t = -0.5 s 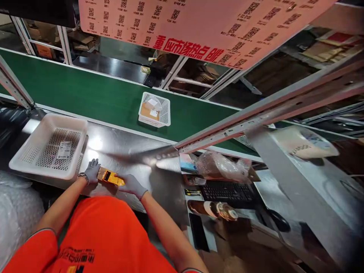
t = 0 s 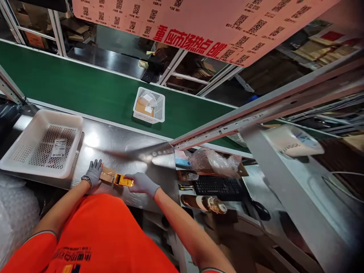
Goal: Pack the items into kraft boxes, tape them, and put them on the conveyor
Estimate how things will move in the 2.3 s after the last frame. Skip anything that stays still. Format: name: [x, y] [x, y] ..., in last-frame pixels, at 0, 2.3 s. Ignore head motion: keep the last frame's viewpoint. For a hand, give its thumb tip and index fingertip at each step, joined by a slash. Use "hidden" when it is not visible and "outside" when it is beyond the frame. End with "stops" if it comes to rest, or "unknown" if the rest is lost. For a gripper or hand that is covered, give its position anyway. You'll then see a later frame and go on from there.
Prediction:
yellow tape dispenser: [123, 180] [148, 167]
small kraft box with white label: [107, 176] [107, 158]
left hand: [101, 181]/[103, 164] [109, 169]/[108, 169]
right hand: [129, 188]/[123, 178] [108, 162]/[108, 169]

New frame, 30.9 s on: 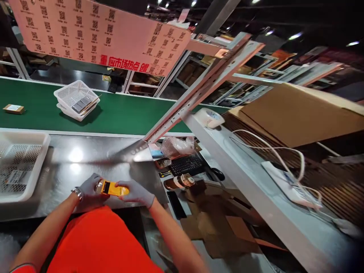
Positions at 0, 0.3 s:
yellow tape dispenser: [115, 189] [105, 189]
small kraft box: [100, 187] [86, 188]
left hand: [103, 196]/[103, 184] [79, 194]/[83, 184]
right hand: [120, 199]/[115, 189] [110, 199]/[105, 189]

